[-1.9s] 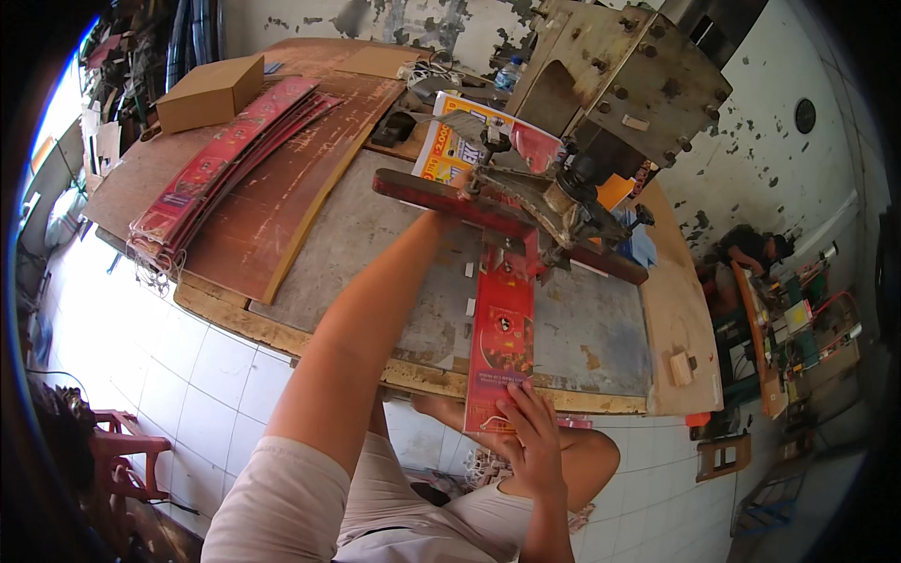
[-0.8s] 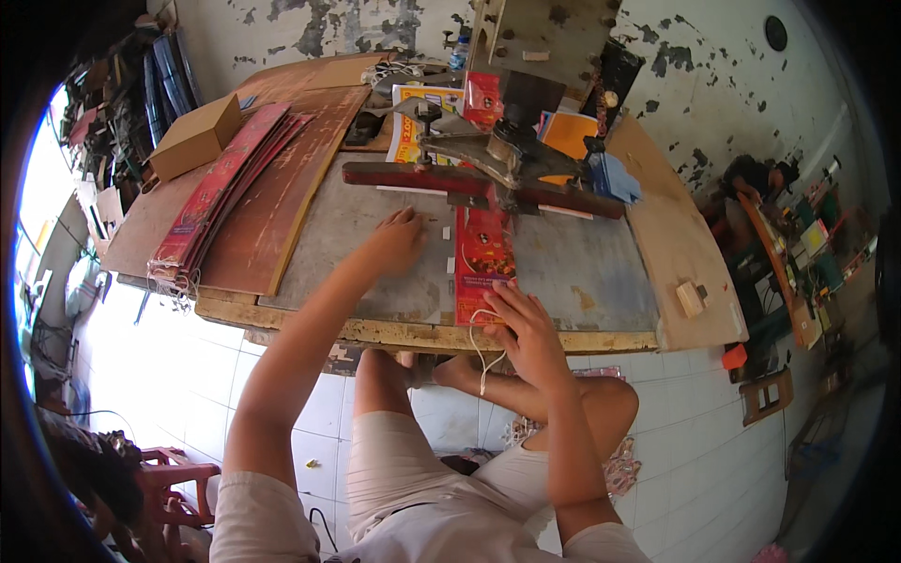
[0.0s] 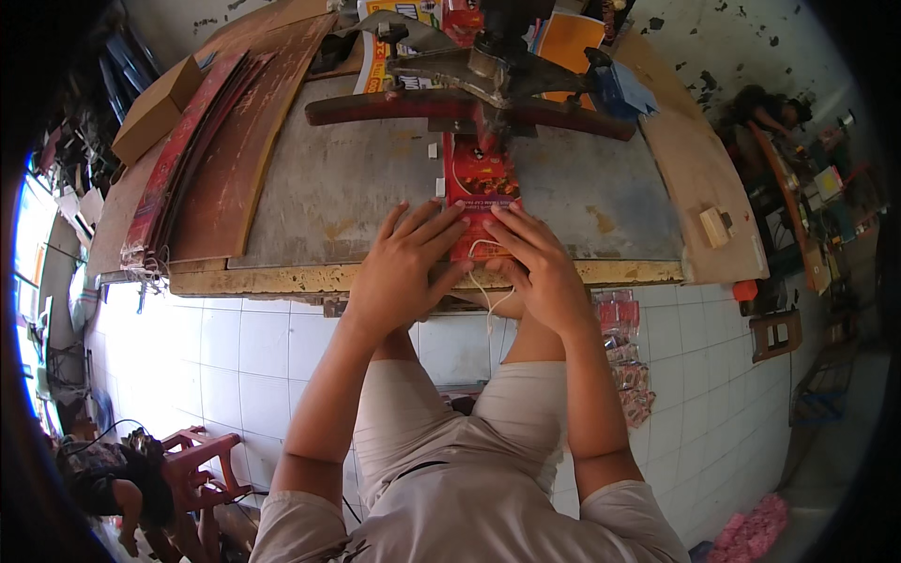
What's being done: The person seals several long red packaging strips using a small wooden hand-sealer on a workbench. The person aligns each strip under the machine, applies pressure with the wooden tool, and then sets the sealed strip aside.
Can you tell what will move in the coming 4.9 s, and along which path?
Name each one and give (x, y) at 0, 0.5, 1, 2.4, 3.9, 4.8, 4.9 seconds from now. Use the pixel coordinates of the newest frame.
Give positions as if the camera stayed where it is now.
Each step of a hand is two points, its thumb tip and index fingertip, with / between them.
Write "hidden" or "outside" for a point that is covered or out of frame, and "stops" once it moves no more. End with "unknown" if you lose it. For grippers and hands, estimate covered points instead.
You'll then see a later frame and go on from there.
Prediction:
small wooden block tool: (715, 227) (715, 227) (715, 227) (715, 227) (716, 221) (580, 234) (581, 233)
right hand: (499, 264)/(489, 223) (497, 264)/(490, 222) (493, 267)/(491, 224) (495, 266)/(492, 224) (689, 233)/(705, 216) (589, 283)/(592, 262) (600, 272)/(605, 249)

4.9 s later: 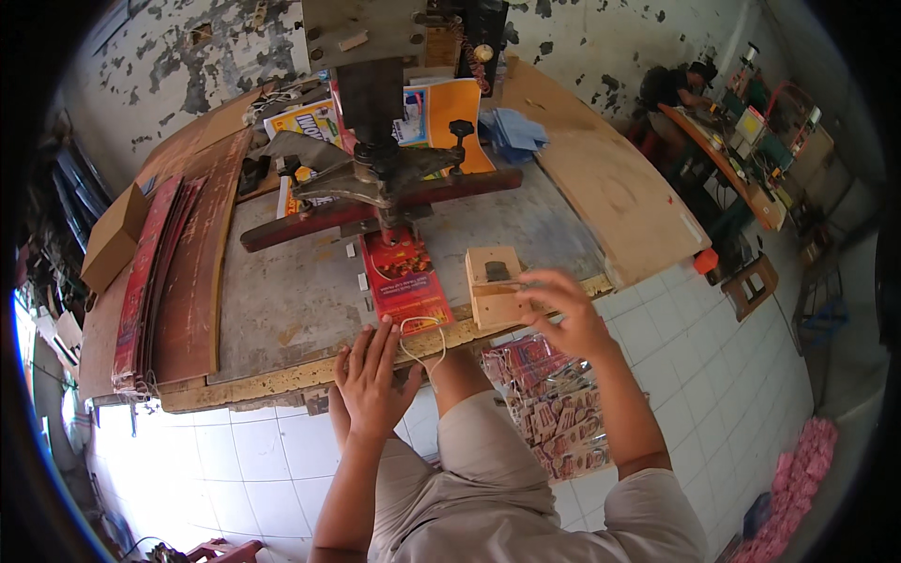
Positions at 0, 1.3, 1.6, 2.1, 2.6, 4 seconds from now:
left hand: (408, 366)/(392, 327) (411, 363)/(394, 326) (411, 363)/(393, 326) (412, 364)/(396, 326) (412, 364)/(395, 327) (450, 364)/(425, 314)
right hand: (526, 311)/(523, 291) (553, 237)/(550, 233) (564, 197)/(561, 196) (505, 257)/(483, 234) (515, 269)/(495, 235) (510, 331)/(506, 300)

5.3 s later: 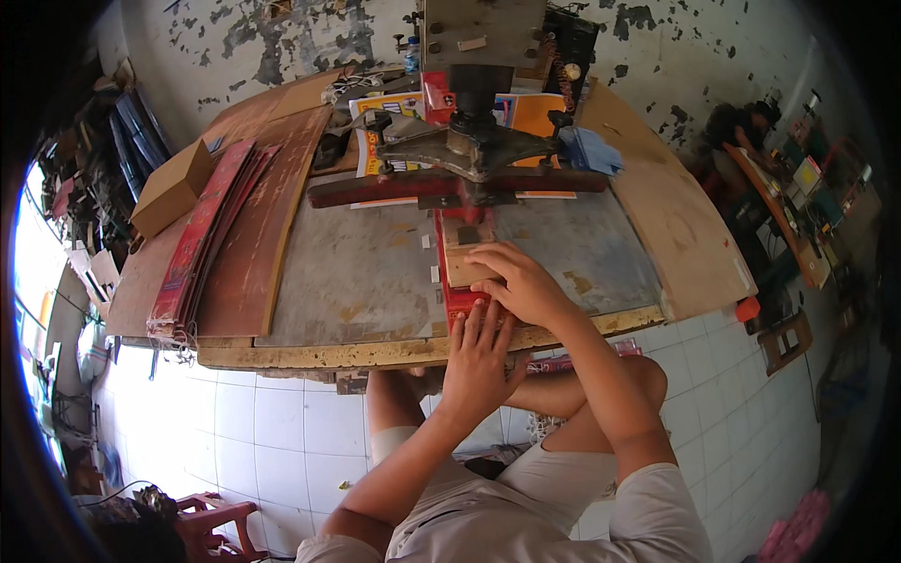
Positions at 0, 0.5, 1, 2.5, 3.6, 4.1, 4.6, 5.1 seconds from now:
long red packaging strip: (465, 229) (465, 236) (466, 241) (473, 256) (473, 256) (473, 256) (473, 256) (473, 249)
small wooden block tool: (470, 256) (470, 255) (471, 257) (669, 261) (681, 260) stops
left hand: (524, 359)/(507, 312) (525, 361)/(508, 314) (524, 363)/(510, 317) (405, 371)/(383, 347) (405, 373)/(386, 353) (405, 373)/(387, 352) (409, 373)/(392, 352) (414, 372)/(403, 346)
right hand: (478, 288)/(471, 260) (478, 289)/(473, 261) (480, 287)/(476, 262) (668, 279)/(677, 268) (599, 342)/(605, 316) (599, 340)/(606, 316) (572, 337)/(576, 315) (473, 340)/(476, 304)

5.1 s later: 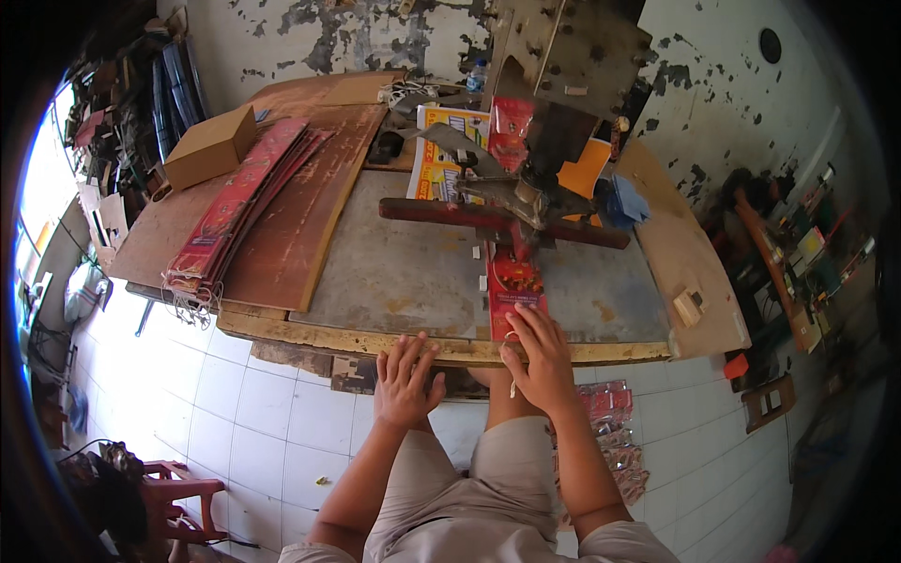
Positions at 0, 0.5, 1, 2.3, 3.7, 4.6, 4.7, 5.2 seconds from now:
long red packaging strip: (515, 267) (512, 246) (542, 255) (722, 383) (701, 455) (712, 432) (719, 415) (604, 399)
left hand: (436, 374)/(432, 348) (442, 372)/(438, 342) (440, 369)/(436, 339) (428, 366)/(425, 342) (420, 363)/(409, 338) stops
right hand: (504, 350)/(512, 317) (505, 343)/(512, 307) (566, 378)/(572, 335) (830, 427)/(835, 413) (859, 394)/(854, 375) (812, 342)/(809, 347) (785, 354)/(787, 362) (553, 423)/(552, 419)

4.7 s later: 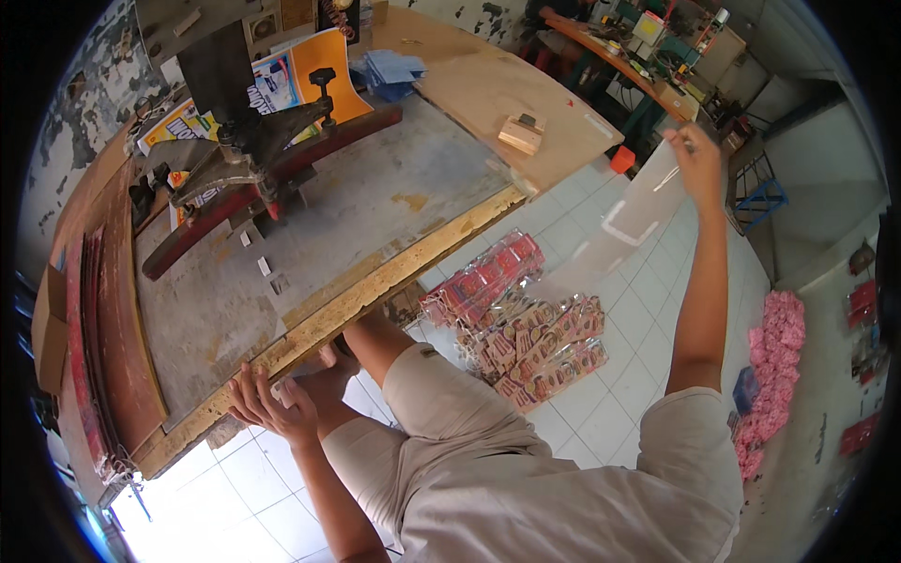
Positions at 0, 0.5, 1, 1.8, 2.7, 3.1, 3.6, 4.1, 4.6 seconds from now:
long red packaging strip: (626, 225) (488, 275) (478, 288) stops
long red packaging strip: hidden hidden hidden (78, 349) (133, 402) (288, 414) (441, 310) (370, 335) (369, 342)
left hand: (281, 379)/(256, 367) (280, 381)/(254, 370) (122, 444)/(102, 439) (111, 455)/(102, 449) (257, 489)/(247, 487) (363, 488)/(354, 471) (296, 333)/(287, 324) (313, 321)/(288, 283) (309, 322)/(285, 281)
right hand: (670, 133)/(677, 140) (464, 318)/(462, 314) (454, 344)/(453, 338) (417, 311)/(418, 273) (276, 381)/(246, 409) (387, 410)/(342, 368) (515, 355)/(494, 297) (437, 388)/(422, 324) (434, 394)/(420, 326)

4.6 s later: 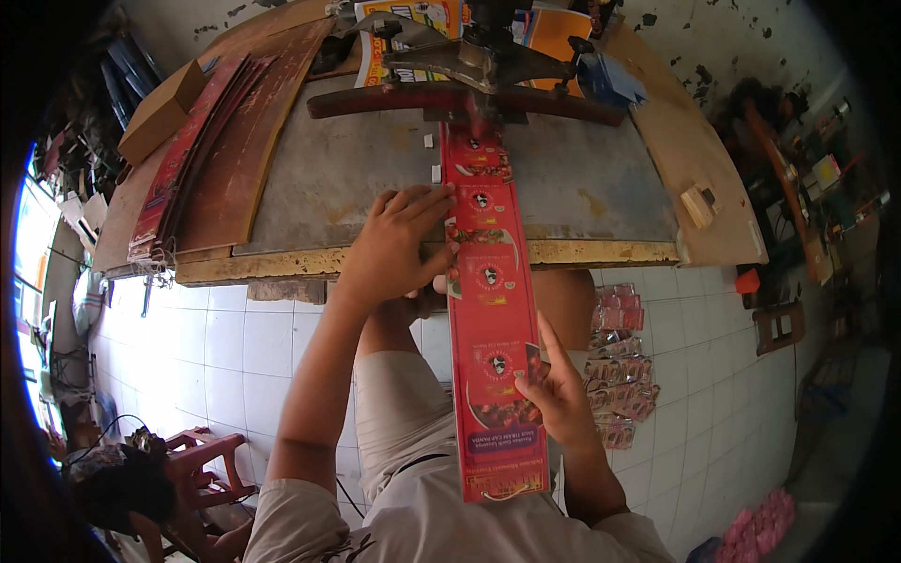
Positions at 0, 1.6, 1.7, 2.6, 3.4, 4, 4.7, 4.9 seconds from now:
small wooden block tool: (698, 205) (698, 205) (698, 205) (549, 221) stops
left hand: (448, 247)/(449, 199) (448, 248)/(448, 199) (448, 248)/(448, 199) (442, 253)/(432, 206) stops
right hand: (517, 378)/(540, 313) (609, 299)/(614, 273) (625, 282)/(630, 262) (554, 269)/(554, 244) (613, 186)/(611, 178) (564, 192)/(544, 160) (574, 200)/(560, 160) (573, 200)/(558, 156)

